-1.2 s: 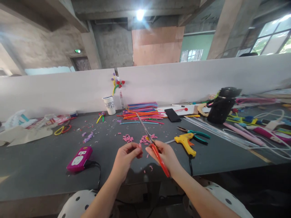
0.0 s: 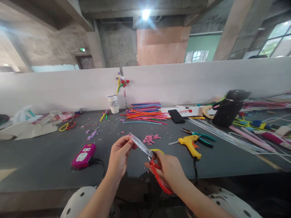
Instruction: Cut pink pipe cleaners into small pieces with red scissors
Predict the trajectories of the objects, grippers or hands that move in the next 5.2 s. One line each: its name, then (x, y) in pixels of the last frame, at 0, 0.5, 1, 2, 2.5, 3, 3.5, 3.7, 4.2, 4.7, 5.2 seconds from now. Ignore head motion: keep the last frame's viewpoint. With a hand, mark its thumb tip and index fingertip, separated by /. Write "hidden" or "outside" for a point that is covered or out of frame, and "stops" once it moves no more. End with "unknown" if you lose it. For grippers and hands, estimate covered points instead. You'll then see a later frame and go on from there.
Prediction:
red-handled scissors: (150, 154) (150, 154) (149, 154) (153, 151) (158, 138) (156, 142) (151, 152) stops
short pink pipe cleaner piece: (131, 138) (131, 138) (130, 138) (135, 139) (152, 155) (150, 150) (133, 137) stops
left hand: (133, 140)/(133, 142) (133, 141)/(133, 141) (133, 140)/(133, 140) (136, 141)/(136, 144) (152, 154)/(154, 158) (150, 151)/(150, 152) (134, 140)/(134, 141) (133, 139)/(133, 142) (133, 140)/(134, 142) (132, 139)/(133, 140) (132, 139)/(133, 139)
right hand: (148, 162)/(154, 160) (148, 161)/(154, 161) (147, 162)/(154, 161) (148, 155)/(155, 160) (152, 148)/(153, 151) (151, 150)/(154, 153) (149, 161)/(154, 156) (148, 160)/(153, 157) stops

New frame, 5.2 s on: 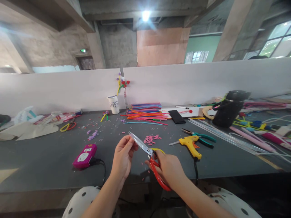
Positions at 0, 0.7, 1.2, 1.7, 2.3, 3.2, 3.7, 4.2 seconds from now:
red-handled scissors: (151, 153) (151, 154) (151, 152) (151, 153) (159, 138) (158, 141) (160, 139) (158, 141)
short pink pipe cleaner piece: (132, 138) (131, 137) (131, 138) (131, 138) (150, 150) (152, 151) (153, 150) (153, 154)
left hand: (133, 139)/(135, 140) (132, 139)/(133, 140) (133, 139)/(134, 140) (132, 139)/(133, 140) (150, 150)/(149, 155) (150, 149)/(154, 158) (152, 151)/(155, 158) (154, 155)/(153, 159)
right hand: (148, 160)/(155, 159) (148, 160)/(154, 160) (149, 159)/(155, 159) (148, 159)/(155, 159) (153, 146)/(153, 149) (152, 150)/(153, 151) stops

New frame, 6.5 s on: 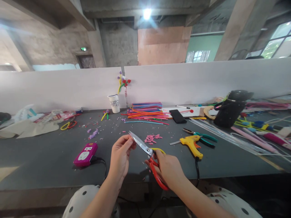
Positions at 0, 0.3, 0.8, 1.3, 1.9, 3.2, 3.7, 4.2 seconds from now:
red-handled scissors: (151, 153) (152, 152) (151, 154) (152, 155) (152, 154) (158, 141) (151, 155) (151, 155)
short pink pipe cleaner piece: (132, 137) (133, 137) (134, 139) (133, 138) (132, 137) (144, 142) (134, 137) (134, 137)
left hand: (132, 139)/(133, 139) (133, 138)/(133, 139) (135, 140)/(135, 141) (134, 140)/(134, 141) (133, 139)/(133, 140) (145, 145)/(144, 148) (135, 140)/(136, 141) (135, 139)/(136, 141)
right hand: (149, 159)/(154, 158) (148, 158)/(155, 160) (149, 160)/(154, 162) (149, 163)/(155, 163) (150, 161)/(155, 160) (152, 151)/(155, 151) (148, 164)/(153, 163) (149, 162)/(153, 161)

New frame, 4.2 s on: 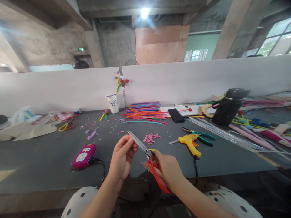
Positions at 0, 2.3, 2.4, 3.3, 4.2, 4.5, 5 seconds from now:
red-handled scissors: (149, 154) (167, 134) (167, 134) (159, 136) (156, 142) (154, 143) (157, 142)
short pink pipe cleaner piece: hidden hidden hidden (152, 148) (155, 155) (153, 154) (151, 147)
left hand: (133, 139)/(133, 141) (151, 160)/(157, 152) (140, 150)/(146, 145) (152, 148)/(149, 147) (156, 158)/(157, 158) (155, 157)/(155, 157) (151, 148)/(151, 152)
right hand: (147, 162)/(152, 160) (165, 138)/(167, 143) unknown

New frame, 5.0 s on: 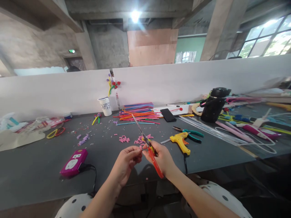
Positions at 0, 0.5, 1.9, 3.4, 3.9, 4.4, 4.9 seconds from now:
red-handled scissors: (147, 143) (147, 145) (143, 160) (147, 149) (147, 155) (150, 143) (150, 139)
short pink pipe cleaner piece: (141, 148) (144, 152) (127, 144) (128, 142) (126, 140) (144, 154) (145, 155)
left hand: (141, 150)/(142, 153) (145, 152)/(145, 157) (128, 146)/(128, 149) (130, 144)/(129, 145) (126, 142)/(126, 143) (145, 156)/(145, 158) (145, 154)/(147, 159)
right hand: (144, 153)/(145, 152) (146, 154)/(146, 155) (138, 169)/(147, 174) (145, 161)/(146, 156) (143, 164)/(150, 163) (143, 153)/(145, 154) (145, 151)/(147, 153)

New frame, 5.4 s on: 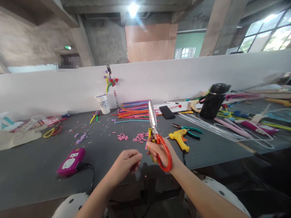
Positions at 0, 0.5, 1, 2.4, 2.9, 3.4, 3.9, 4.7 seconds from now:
red-handled scissors: (155, 132) (152, 134) (146, 141) (145, 142) (145, 144) (138, 148) (140, 154) (140, 155)
short pink pipe cleaner piece: (146, 147) (145, 149) (142, 151) (122, 127) (120, 135) (117, 136) (115, 136) (115, 138)
left hand: (143, 154)/(139, 165) (140, 156)/(140, 149) (143, 155)/(143, 155) (124, 129)/(124, 131) (121, 137)/(122, 138) (118, 138)/(120, 139) (117, 139)/(118, 139) (118, 140)/(118, 142)
right hand: (147, 143)/(149, 147) (146, 145)/(148, 147) (141, 151)/(143, 152) (148, 153)/(150, 146) (143, 154)/(149, 158) (135, 159)/(137, 158) (137, 164)/(143, 161) (138, 165)/(143, 160)

